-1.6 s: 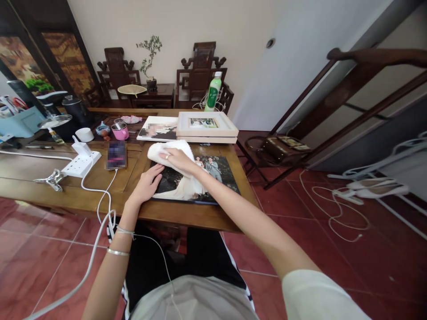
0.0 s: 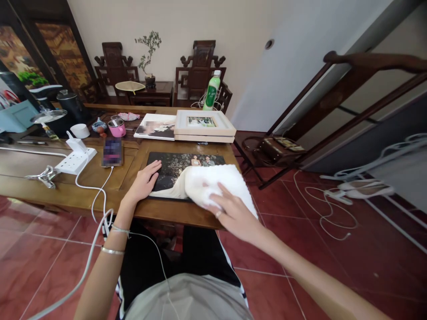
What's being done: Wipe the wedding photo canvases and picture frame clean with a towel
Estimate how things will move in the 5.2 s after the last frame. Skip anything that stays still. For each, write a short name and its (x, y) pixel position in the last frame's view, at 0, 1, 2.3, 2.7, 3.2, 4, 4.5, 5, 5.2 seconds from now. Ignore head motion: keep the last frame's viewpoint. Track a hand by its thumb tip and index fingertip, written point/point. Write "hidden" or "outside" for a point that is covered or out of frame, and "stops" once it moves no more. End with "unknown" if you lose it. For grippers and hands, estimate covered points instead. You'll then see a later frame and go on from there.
white towel: (219, 188) (200, 190) (195, 157) (193, 184) (198, 159) (205, 174) (170, 156) (225, 167) (227, 195)
right hand: (208, 202)/(206, 210) (191, 209)/(186, 213) (184, 165)/(178, 164) (181, 203)/(174, 203) (187, 169)/(182, 169) (195, 186)/(190, 188) (157, 153)/(155, 149) (216, 169)/(217, 175) (220, 206)/(227, 217)

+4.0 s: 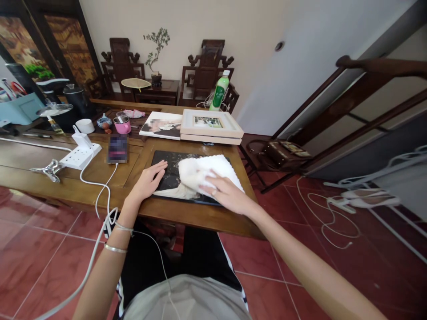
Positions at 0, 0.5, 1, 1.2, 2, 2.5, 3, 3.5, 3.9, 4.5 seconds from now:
white towel: (211, 175) (175, 155) (232, 168) (234, 197) (221, 173) (217, 177) (210, 180) (201, 166) (201, 174) (195, 158)
right hand: (200, 187)/(195, 188) (162, 151)/(160, 147) (223, 170)/(223, 177) (227, 208)/(233, 219) (213, 175)/(212, 180) (209, 178)/(214, 188) (197, 185)/(200, 195) (191, 165)/(191, 172) (191, 191)/(181, 193) (183, 167)/(176, 167)

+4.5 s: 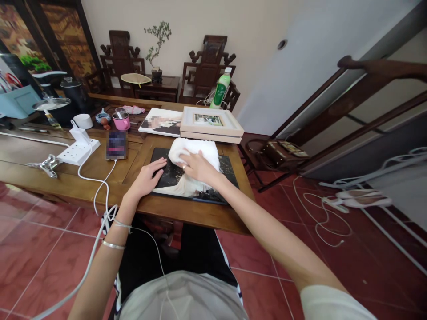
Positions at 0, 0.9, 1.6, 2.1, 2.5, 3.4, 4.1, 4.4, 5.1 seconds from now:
white towel: (195, 156) (224, 171) (211, 173) (206, 163) (203, 156) (202, 182) (247, 193) (279, 201) (252, 188)
dark wedding photo canvas with white back and stand: (193, 178) (193, 178) (193, 178) (193, 178) (193, 178) (193, 178) (219, 168) (234, 163) (193, 179)
left hand: (165, 170)/(170, 164) (164, 169)/(171, 163) (165, 171)/(171, 166) (164, 171)/(171, 165) (165, 171)/(171, 165) (136, 156)/(143, 152) (183, 191)/(176, 177) (182, 182)/(178, 178) (160, 167)/(158, 166)
right hand: (183, 165)/(175, 165) (206, 176)/(200, 178) (201, 185)/(199, 190) unknown

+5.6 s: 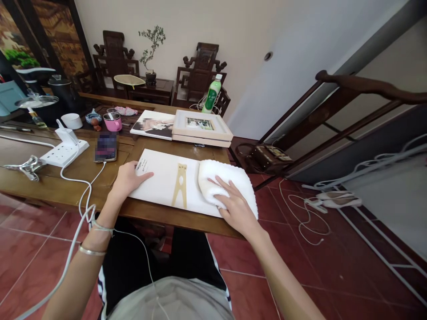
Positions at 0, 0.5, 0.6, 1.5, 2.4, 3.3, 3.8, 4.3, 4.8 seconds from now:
white towel: (227, 185) (222, 176) (218, 171) (213, 168) (210, 162) (213, 165) (219, 200) (202, 178) (194, 167)
left hand: (152, 173)/(142, 167) (152, 176)/(154, 165) stops
right hand: (225, 206)/(211, 203) (220, 195)/(205, 192) (217, 189)/(202, 185) (210, 185)/(197, 183) (206, 175)/(195, 173) (205, 178)/(197, 173) (228, 230)/(209, 228) (194, 194)/(181, 187) (188, 183)/(174, 176)

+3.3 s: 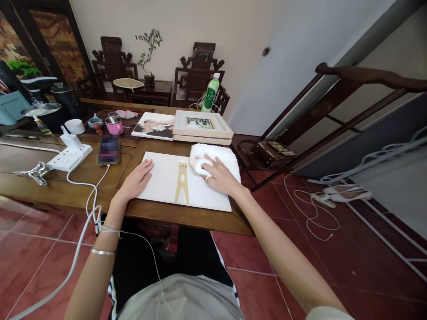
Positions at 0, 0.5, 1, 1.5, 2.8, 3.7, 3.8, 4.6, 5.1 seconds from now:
white towel: (215, 164) (222, 198) (205, 177) (196, 167) (183, 173) (181, 190) (182, 197) (174, 188) (162, 152)
right hand: (208, 177)/(199, 173) (232, 227)/(213, 226) (197, 193)/(184, 187) (191, 183)/(176, 176) (175, 195)/(160, 189) (165, 209)/(154, 200) (168, 222)/(155, 215) (170, 212)/(153, 207) (156, 159)/(147, 156)

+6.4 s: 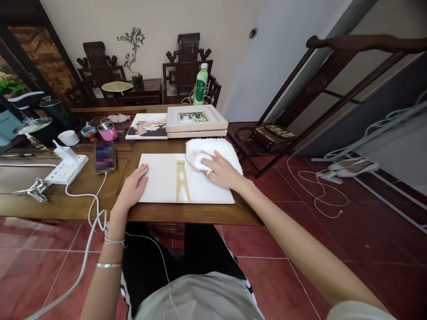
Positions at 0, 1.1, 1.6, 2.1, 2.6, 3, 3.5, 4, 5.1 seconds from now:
white towel: (213, 157) (224, 192) (212, 156) (229, 200) (210, 151) (225, 193) (214, 154) (225, 195) (215, 164)
right hand: (208, 170)/(199, 168) (227, 218)/(211, 219) (208, 170)/(199, 166) (238, 228)/(219, 229) (201, 161)/(196, 156) (233, 219)/(212, 216) (205, 166)/(198, 162) (237, 224)/(217, 225) (218, 180)/(205, 181)

